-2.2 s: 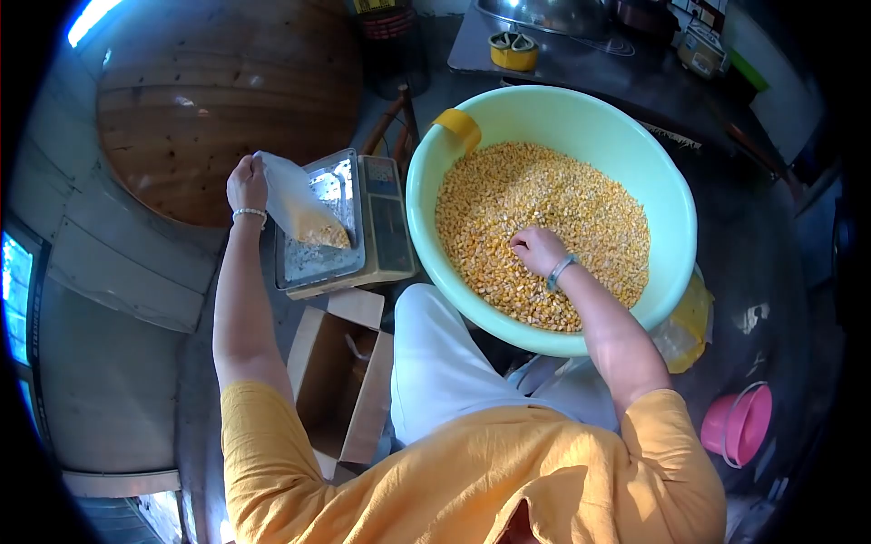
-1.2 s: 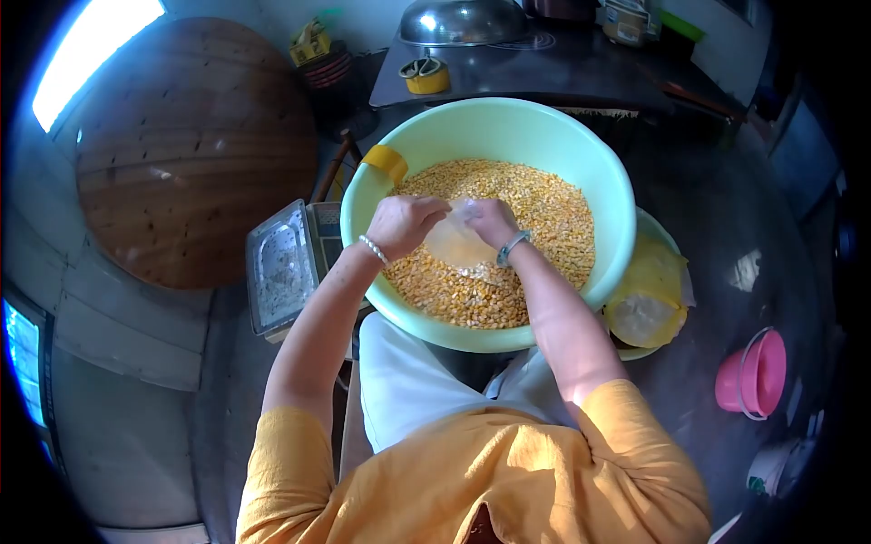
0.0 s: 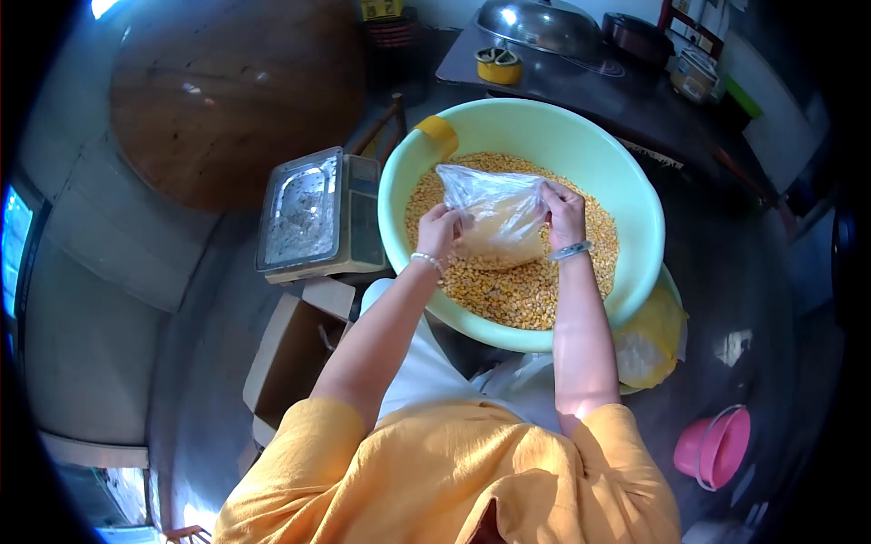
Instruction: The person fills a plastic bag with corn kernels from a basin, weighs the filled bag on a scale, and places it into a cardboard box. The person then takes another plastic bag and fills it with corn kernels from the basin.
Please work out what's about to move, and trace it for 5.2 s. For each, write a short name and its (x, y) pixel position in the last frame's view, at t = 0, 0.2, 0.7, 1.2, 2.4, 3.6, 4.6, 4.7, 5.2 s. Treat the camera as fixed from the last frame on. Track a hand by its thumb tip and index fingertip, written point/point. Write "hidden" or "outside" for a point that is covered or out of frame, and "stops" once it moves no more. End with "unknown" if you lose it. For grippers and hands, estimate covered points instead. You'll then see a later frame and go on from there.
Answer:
clear plastic bag of corn kernels: (498, 218) (500, 223) (489, 220) (498, 241) (476, 244) (494, 244) stops
left hand: (462, 210)/(465, 215) (480, 192)/(476, 196) (430, 180)/(443, 171) (478, 181)/(481, 198) (442, 186)/(452, 200) (488, 244)/(490, 221) (484, 208)/(490, 211) (481, 205)/(485, 208) (492, 203)/(475, 180)
right hand: (542, 184)/(537, 187) (541, 188)/(536, 185) (537, 189)/(534, 184) (537, 184)/(529, 197) (490, 221)/(478, 220) (490, 211)/(488, 216) (496, 207)/(491, 220) (495, 207)/(489, 218) (501, 205)/(494, 211)

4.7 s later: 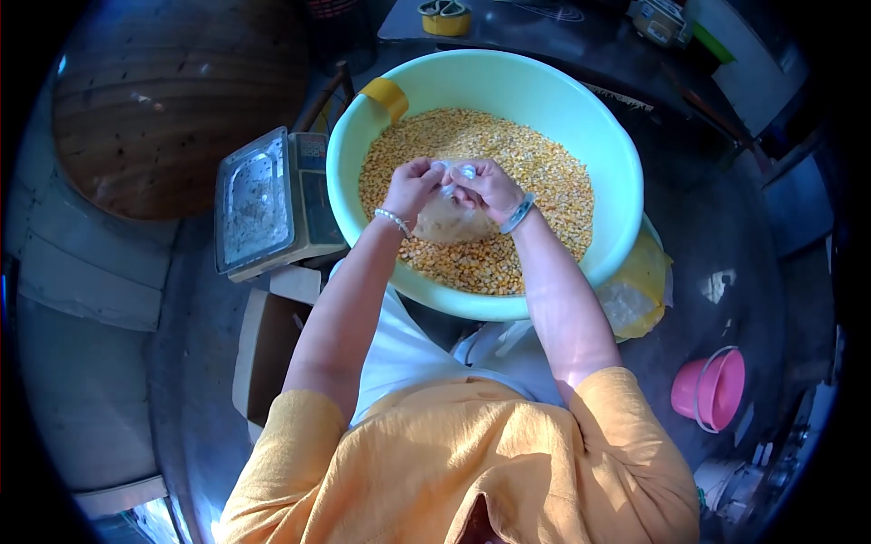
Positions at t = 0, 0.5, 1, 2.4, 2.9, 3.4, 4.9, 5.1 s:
clear plastic bag of corn kernels: (450, 215) (451, 208) (453, 210) (443, 201) (440, 211) (443, 205) (330, 192) (248, 263)
left hand: (438, 167)/(444, 170) (449, 164)/(428, 141) (436, 175)/(443, 172) (428, 158)/(425, 153) (403, 179)/(404, 177) (443, 148)/(447, 146) (324, 147)/(319, 143) (216, 222)/(218, 215)
right hand: (454, 168)/(448, 182) (460, 165)/(454, 173) (461, 168)/(456, 173) (456, 162)/(451, 154) (455, 193)/(451, 188) (461, 165)/(457, 162) (519, 131)/(498, 136) (514, 133)/(494, 138)

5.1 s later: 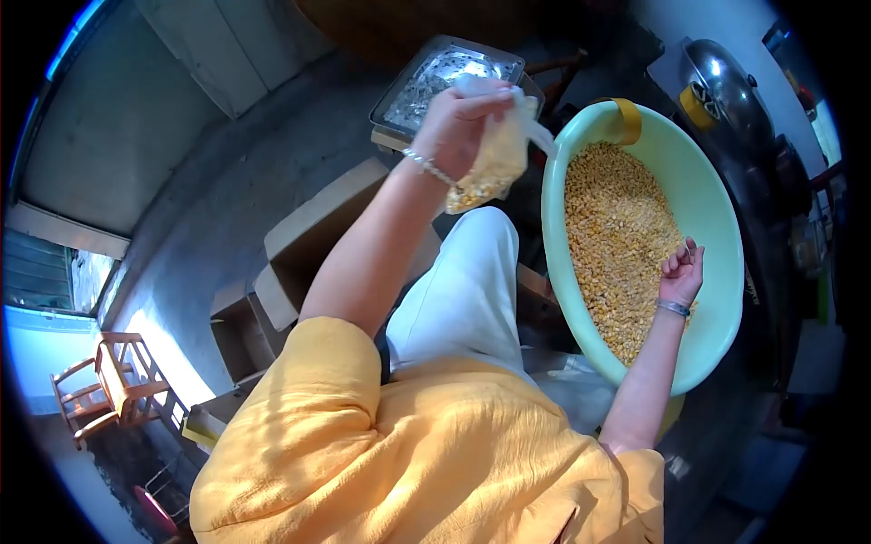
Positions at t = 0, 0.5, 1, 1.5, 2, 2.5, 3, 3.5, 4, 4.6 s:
clear plastic bag of corn kernels: (495, 156) (367, 233) (397, 217) (402, 241) (396, 223) (392, 229) (399, 236) (413, 229) (411, 233) (409, 238)
left hand: (506, 93)/(505, 89) (367, 189)/(361, 195) (399, 219)/(397, 225) (397, 243)/(389, 251) (393, 225)/(387, 223) (392, 225)/(389, 217) (402, 239)/(398, 222) (408, 219)/(413, 220) (423, 233)/(414, 229) (397, 256)/(398, 254)
right hand: (702, 249)/(688, 238) (686, 248)/(673, 243) (667, 257)/(654, 256) (659, 260)/(648, 261) (649, 259)/(641, 261) (642, 263)/(638, 261) stops

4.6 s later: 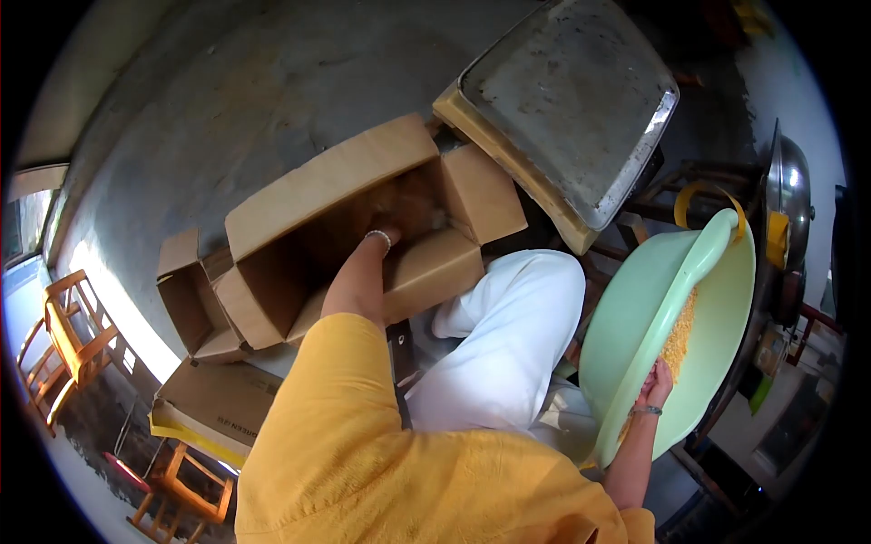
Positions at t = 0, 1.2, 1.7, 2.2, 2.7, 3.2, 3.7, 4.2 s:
left hand: (399, 223)/(398, 217) (395, 210)/(396, 207) (416, 227)/(418, 213) (395, 206)/(401, 184) (390, 234)/(389, 229) (408, 212)/(405, 192) (425, 224)/(423, 217) (478, 258)/(486, 251)

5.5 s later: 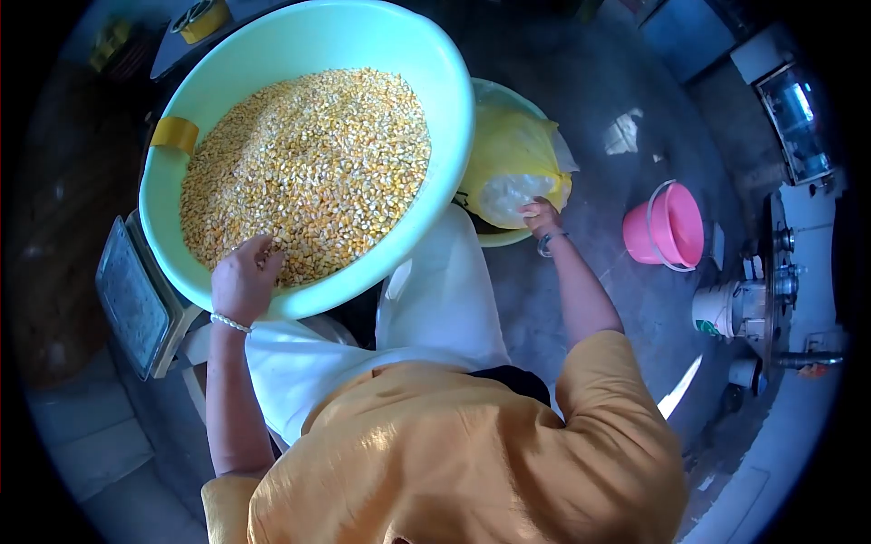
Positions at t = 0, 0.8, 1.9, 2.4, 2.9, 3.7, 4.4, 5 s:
empty clear plastic bag with handles: hidden hidden (510, 131) (394, 147) (209, 164) (259, 192) (302, 231) (299, 234)
crumpled clear plastic bag: hidden hidden (524, 152) (404, 176) (280, 165) (525, 87) (504, 184) (508, 199)
left hand: (277, 256)/(267, 240) (272, 255)/(265, 243) (267, 248)/(253, 232) (376, 127)/(356, 110) (243, 178)/(253, 169) (235, 223)/(230, 221) (263, 239)/(260, 225) (264, 252)/(259, 225)
right hand: (527, 217)/(523, 209) (545, 163)/(545, 153) (532, 31)/(529, 19) (334, 52)/(319, 34) (259, 195)/(260, 115) (522, 110)/(518, 113) (509, 155)/(507, 147) (533, 184)/(527, 173)

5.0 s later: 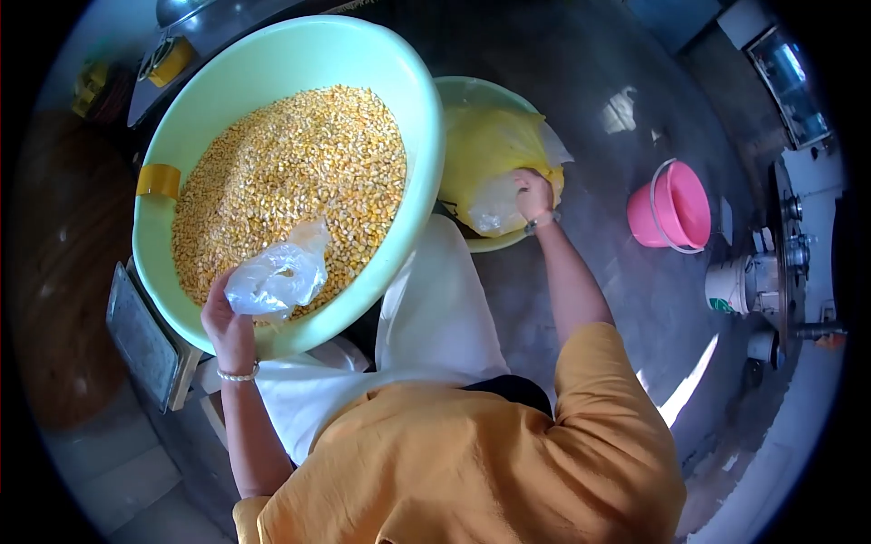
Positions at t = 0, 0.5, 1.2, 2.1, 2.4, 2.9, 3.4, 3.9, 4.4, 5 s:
empty clear plastic bag with handles: (280, 275) (302, 301) (300, 299) (300, 303) (306, 305) (312, 299) (285, 323) (268, 296) (218, 294) (197, 294)
crumpled clear plastic bag: (498, 204) (494, 217) (494, 217) (494, 217) (474, 211) (506, 229) (506, 248) hidden hidden hidden
yellow plastic bag: (501, 166) (502, 166) (498, 165) (505, 205) (513, 192) (504, 200) (487, 238) stops
small green basin: (485, 165) (480, 161) (477, 157) (491, 192) (496, 208) stops
left hand: (249, 296)/(241, 271) (272, 305)/(254, 288) (273, 300)/(257, 285) (275, 304)/(257, 288) (273, 309)/(257, 293) (273, 310)/(252, 287) (296, 358)/(211, 305) (232, 292)/(224, 275) (169, 300)/(171, 290) (215, 283)/(220, 274)
right hand: (522, 185)/(515, 174) (484, 243)/(480, 241) (493, 238)/(487, 232) (509, 293)/(512, 288) (476, 202)/(478, 195) (503, 224)/(489, 197) (535, 228)/(519, 227) (328, 261)/(315, 228) (259, 285)/(252, 266) (199, 288)/(200, 281)

